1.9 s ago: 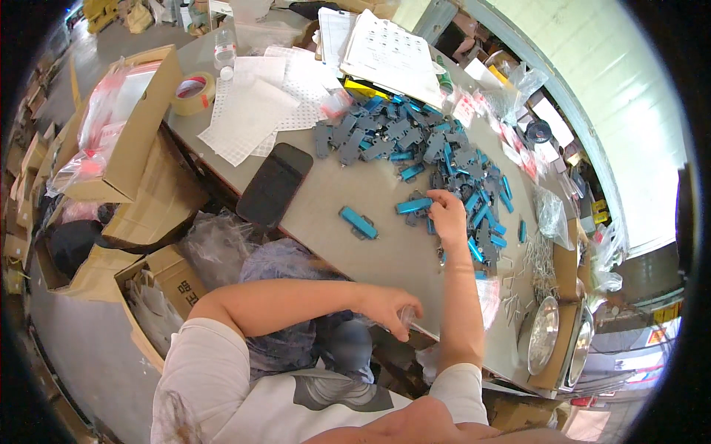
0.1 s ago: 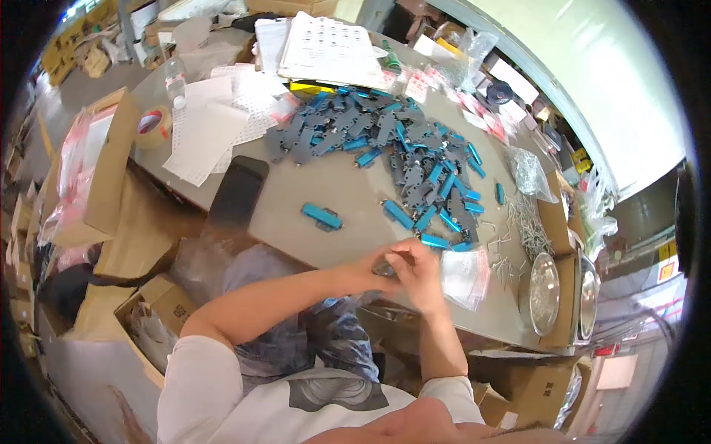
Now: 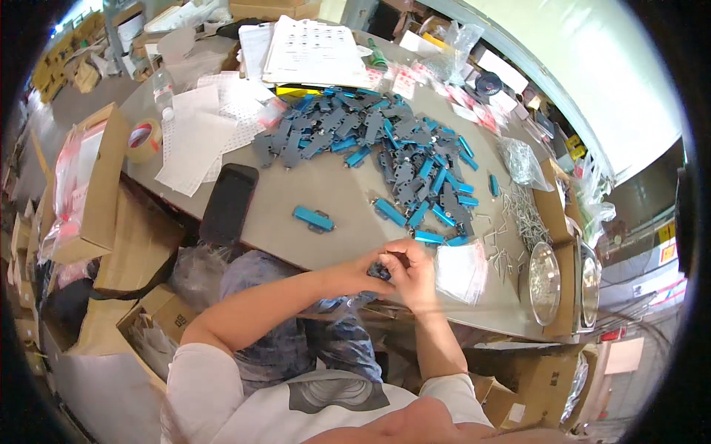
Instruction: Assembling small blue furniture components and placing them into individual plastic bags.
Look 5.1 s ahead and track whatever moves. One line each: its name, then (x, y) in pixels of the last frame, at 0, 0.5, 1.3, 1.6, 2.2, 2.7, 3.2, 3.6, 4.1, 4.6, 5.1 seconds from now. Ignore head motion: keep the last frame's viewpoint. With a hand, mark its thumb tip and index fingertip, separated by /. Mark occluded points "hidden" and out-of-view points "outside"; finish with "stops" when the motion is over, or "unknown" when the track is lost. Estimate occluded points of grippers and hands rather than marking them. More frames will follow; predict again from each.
clear plastic zip bag: (367, 282) (361, 263) (360, 279) (363, 267) (373, 263) (377, 263) (375, 265) (377, 267) (377, 261) (379, 272) (384, 273)
blue and gray furniture latch: (379, 271) (368, 250) (366, 267) (365, 263) (374, 259) (375, 263) (371, 265) (375, 267) (375, 264) (376, 274) (381, 277)
small metal hex key: hidden hidden hidden hidden hidden hidden hidden (502, 256) (499, 246) (386, 276) (392, 262)
left hand: (393, 286)/(401, 257) (384, 268)/(389, 222) (384, 280)/(377, 211) (375, 269)/(376, 202) (383, 281)/(394, 255) (386, 279)/(392, 261) (385, 287)/(394, 259) (383, 294)/(402, 255) (390, 287)/(404, 239) (389, 300)/(405, 242) (393, 299)/(408, 243)
right hand: (385, 254)/(387, 248) (417, 244)/(419, 235) (382, 257)/(378, 247) (383, 267)/(383, 252) (394, 257)/(400, 252) (394, 269)/(392, 261) (391, 285)/(388, 274) (496, 263)/(497, 259) (498, 262)/(500, 252) (407, 272)/(406, 261) (408, 265)/(410, 256)

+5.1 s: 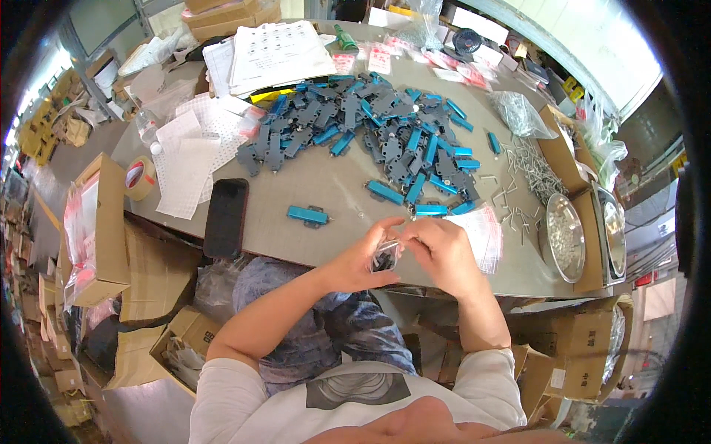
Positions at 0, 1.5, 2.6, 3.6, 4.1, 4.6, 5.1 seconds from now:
clear plastic zip bag: (384, 256) (386, 254) (455, 291) hidden hidden hidden hidden
clear plastic zip bag: hidden hidden hidden (451, 291) (393, 277) (387, 276) (354, 247)
blue and gray furniture latch: (383, 261) (385, 261) (452, 295) hidden hidden hidden hidden
left hand: (400, 281)/(405, 220) (385, 244)/(387, 241) (407, 268)/(407, 261) (446, 298)/(450, 295) (386, 275)/(376, 270) (382, 286)/(387, 267) (334, 230)/(338, 196)
right hand: (407, 244)/(405, 235) (396, 257)/(404, 250) (476, 293)/(479, 295) (466, 286)/(475, 270) (418, 295)/(421, 278) (386, 305)/(386, 282) (389, 209)/(385, 199)

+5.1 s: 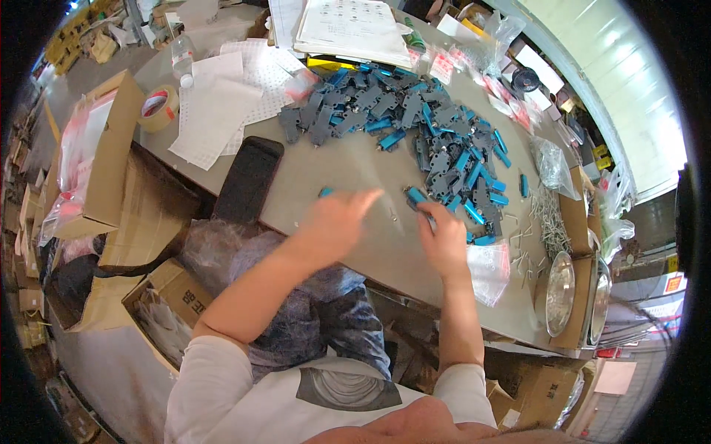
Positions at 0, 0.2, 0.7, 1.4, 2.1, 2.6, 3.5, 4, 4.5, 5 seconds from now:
clear plastic zip bag: (380, 250) (370, 234) (345, 195) (365, 221) (370, 228) (366, 276) (370, 280) (377, 281) (378, 249) (375, 249)
blue and gray furniture latch: (329, 194) (352, 208) (373, 192) (398, 212) (400, 227) (407, 254) (369, 283) (370, 288) (379, 247) (371, 253)
blue and gray furniture latch: (420, 201) (414, 193) (407, 218) (397, 223) (395, 239) (411, 261) (373, 286) (375, 290) (381, 250) (377, 254)
left hand: (361, 225)/(377, 192) (341, 216)/(360, 185) (366, 204)/(363, 167) (389, 229)/(385, 192) (389, 238)/(388, 207) (400, 283)/(414, 248) (403, 279)/(414, 245) (408, 284)/(409, 230) (404, 252)/(400, 192) (392, 217)/(399, 194)
right hand: (420, 220)/(420, 209) (413, 199)/(413, 188) (416, 208)/(427, 187) (418, 210)/(416, 204) (409, 230)/(410, 207) (420, 264)/(425, 237) (404, 266)/(399, 253) (399, 267)/(394, 257) (507, 250)/(508, 243) (524, 260)/(528, 252)

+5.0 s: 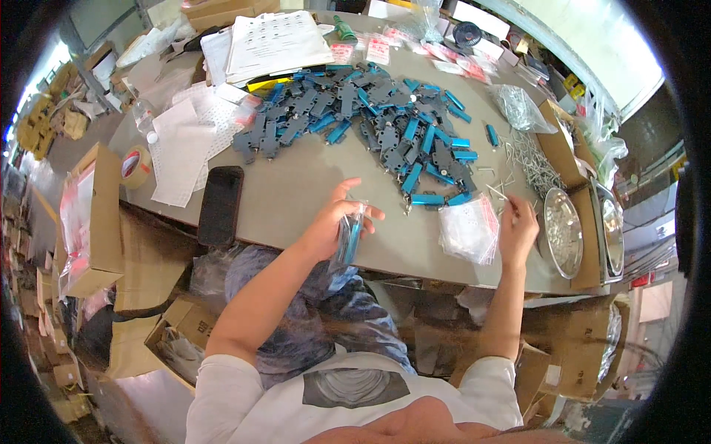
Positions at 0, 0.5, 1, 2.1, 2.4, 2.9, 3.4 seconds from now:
clear plastic zip bag: (349, 236) (350, 254) (368, 220) (367, 223) (369, 222) (365, 229) (428, 259)
blue and gray furniture latch: (344, 241) (345, 255) (365, 226) (363, 224) (366, 229) (364, 233) (424, 265)
blue and gray furniture latch: (353, 241) (352, 258) (373, 226) (371, 225) (373, 230) (369, 235) (429, 268)
small metal hex key: (499, 193) (369, 227) (382, 210) hidden hidden hidden hidden
left hand: (354, 202)/(359, 179) (368, 221)/(379, 206) (379, 238)/(383, 206) (380, 234)/(380, 219) (366, 215)/(370, 210) (361, 221)/(360, 218) (384, 232)/(383, 223)
right hand: (509, 207)/(511, 199) (364, 228)/(365, 222) (382, 217)/(386, 211) (382, 223)/(385, 214) (384, 219)/(383, 212) (373, 228)/(374, 219) (447, 263)/(450, 262)

